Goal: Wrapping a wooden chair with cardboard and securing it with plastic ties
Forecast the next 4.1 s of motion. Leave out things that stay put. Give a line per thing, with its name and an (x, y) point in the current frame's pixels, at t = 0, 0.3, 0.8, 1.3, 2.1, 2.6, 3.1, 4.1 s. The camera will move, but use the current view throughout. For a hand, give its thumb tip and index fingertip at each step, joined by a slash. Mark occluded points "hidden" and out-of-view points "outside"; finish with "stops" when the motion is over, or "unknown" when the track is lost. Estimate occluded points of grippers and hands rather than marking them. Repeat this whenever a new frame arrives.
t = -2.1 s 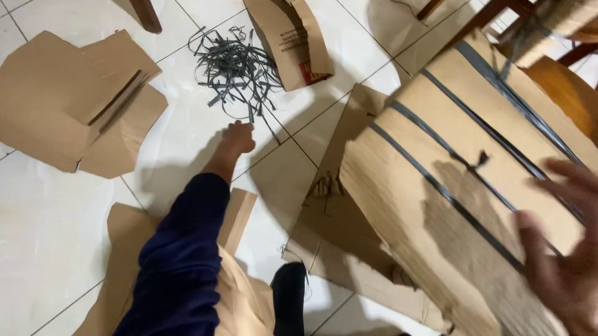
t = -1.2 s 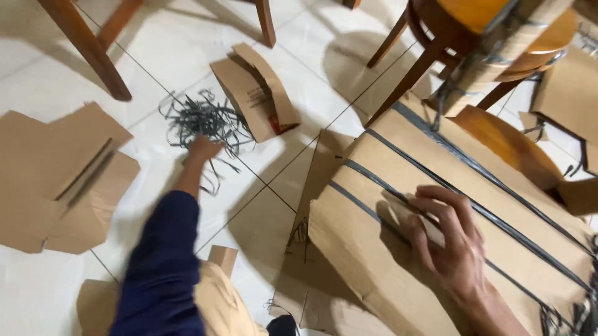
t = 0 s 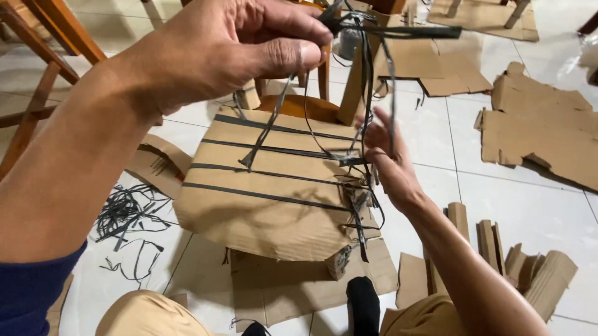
bunch of dark plastic ties: (350, 65) (318, 76) (298, 153) (312, 170) stops
dark plastic tie: hidden hidden (347, 129) (400, 100) (365, 100) (376, 27) (372, 31) (366, 21)
left hand: (311, 63)/(331, 43) (285, 73)/(295, 64) (265, 127)/(271, 120) (261, 129)/(267, 124) (328, 79)/(340, 85) (327, 15)/(337, 24) (352, 13)/(359, 18) (354, 3)/(356, 15)
right hand: (368, 159)/(376, 105) (355, 151)/(346, 143) (378, 128)/(367, 128) (425, 117)/(413, 118) (401, 120)/(392, 113) (441, 39)/(439, 24) (395, 15)/(390, 20) (369, 33)/(380, 11)

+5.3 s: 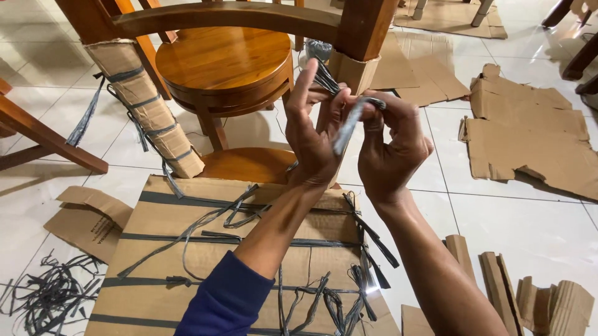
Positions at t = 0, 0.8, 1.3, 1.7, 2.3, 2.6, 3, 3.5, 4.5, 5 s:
dark plastic tie: (348, 97) (371, 114) (372, 102) (349, 106) (353, 102) (354, 91) (355, 94) (342, 93) (350, 97) (352, 90)
left hand: (355, 95)/(307, 67) (377, 127)/(381, 116) (375, 109)/(367, 80) (344, 86)/(346, 92) (357, 73)/(360, 89) (288, 61)/(301, 82) (287, 68)/(289, 90) (291, 69)/(292, 93) (362, 105)/(367, 100) (339, 95)/(347, 82)
right hand: (361, 104)/(374, 96) (350, 108)/(339, 99) (363, 115)/(348, 129) (354, 109)/(351, 107) (347, 99)/(346, 99) (412, 84)/(382, 101) (426, 81)/(403, 93) (356, 103)/(361, 90) (344, 99)/(347, 104) (357, 88)/(354, 86)

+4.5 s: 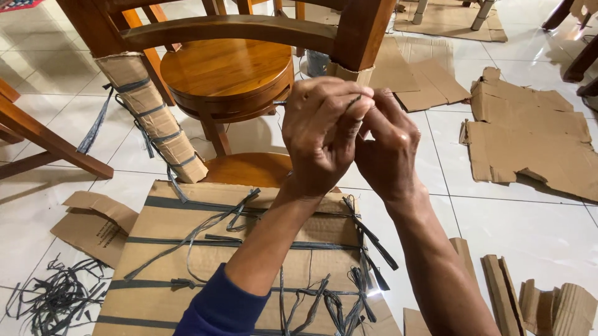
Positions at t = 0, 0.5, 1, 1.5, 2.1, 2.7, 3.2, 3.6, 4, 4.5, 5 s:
dark plastic tie: (355, 101) (355, 94) (351, 101) (346, 102) (349, 97) (350, 96) (346, 92) (346, 97) (349, 92) (351, 93) (358, 96)
left hand: (368, 109)/(373, 104) (344, 99)/(352, 86) (350, 104)/(352, 100) (343, 98)/(347, 96) (349, 110)/(338, 112) (350, 102)/(344, 100) (347, 104)/(346, 103) (344, 105)/(341, 101) (347, 109)/(342, 107) (350, 110)/(339, 106) (335, 103)/(324, 115)
right hand: (349, 103)/(352, 108) (362, 92)/(358, 90) (361, 84)/(367, 87) (348, 103)/(350, 100) (358, 101)/(352, 99) (358, 93)/(357, 97) (353, 85)/(361, 84) (365, 80)/(384, 46) (341, 83)/(367, 63) (356, 75)/(364, 81) (397, 67)/(402, 78)

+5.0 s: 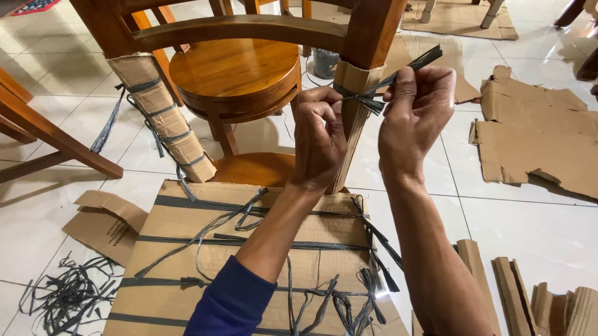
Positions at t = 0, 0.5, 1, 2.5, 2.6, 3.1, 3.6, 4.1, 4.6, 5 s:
dark plastic tie: hidden hidden (280, 200) (384, 119) (349, 122) (321, 112) (317, 118) (345, 140) (341, 141) (336, 150)
left hand: (341, 104)/(330, 116) (311, 107)/(301, 88) (262, 212)/(256, 207) (314, 145)/(316, 136) (326, 114)/(315, 114) (307, 107)/(307, 111) (310, 118)/(310, 117) (331, 144)/(334, 140) (345, 147)/(354, 123) (344, 143)/(348, 138)
right hand: (403, 68)/(409, 79) (471, 75)/(479, 67) outside/(354, 334) (398, 130)/(398, 136) (368, 115)/(365, 122) (368, 114)/(362, 112) (374, 148)/(364, 124) (366, 133)/(355, 129) (349, 143)/(345, 143) (353, 150)/(345, 148)

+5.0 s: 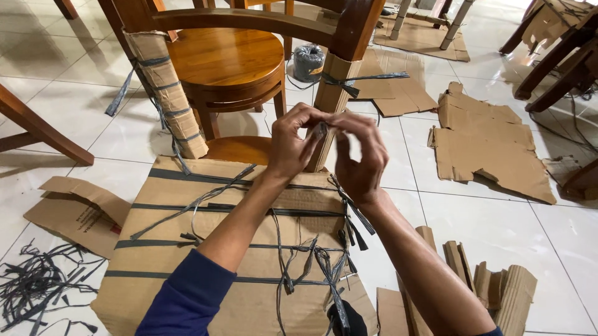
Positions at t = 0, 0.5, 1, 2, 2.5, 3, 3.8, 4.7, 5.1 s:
dark plastic tie: (323, 127) (321, 124) (344, 132) (328, 124) (339, 112) (338, 113) (327, 110) (326, 111) (332, 112)
left hand: (329, 122)/(333, 119) (330, 121)/(328, 118) (345, 133)/(346, 133) (326, 115)/(323, 127) (292, 92)/(305, 102) (290, 92)/(301, 100) (294, 94)/(304, 106) (325, 116)/(331, 109) (329, 116)/(328, 110)
right hand: (338, 125)/(331, 123) (337, 118)/(330, 114) (335, 124)/(327, 115) (329, 124)/(325, 125) (379, 109)/(363, 113) (335, 132)/(337, 117) (336, 110)/(335, 109) (333, 118)/(329, 114) (338, 112)/(337, 110)

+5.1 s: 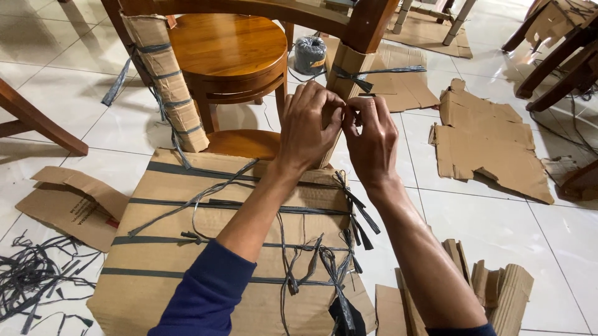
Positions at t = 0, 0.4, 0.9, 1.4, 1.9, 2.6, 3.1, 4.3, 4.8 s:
dark plastic tie: (345, 107) (346, 108) (345, 107) (344, 109) (341, 123) stops
dark plastic tie: (193, 199) (193, 199) (193, 199) (193, 199) (193, 199) (191, 190) (260, 191) (319, 208) (319, 211)
left hand: (340, 110)/(339, 104) (348, 103)/(342, 112) (333, 93)/(333, 99) (331, 94)/(328, 94) (268, 170)/(273, 166) (268, 203)/(270, 197) (230, 183)/(235, 176) (233, 203)/(232, 204) (239, 209)/(237, 209)
right hand: (349, 107)/(349, 105) (347, 104)/(348, 113) (351, 106)/(354, 112) (364, 122)/(371, 103) (339, 244)/(331, 229) (321, 265)/(310, 251) (337, 257)/(330, 235) (407, 217)/(396, 233) (402, 223)/(400, 215)

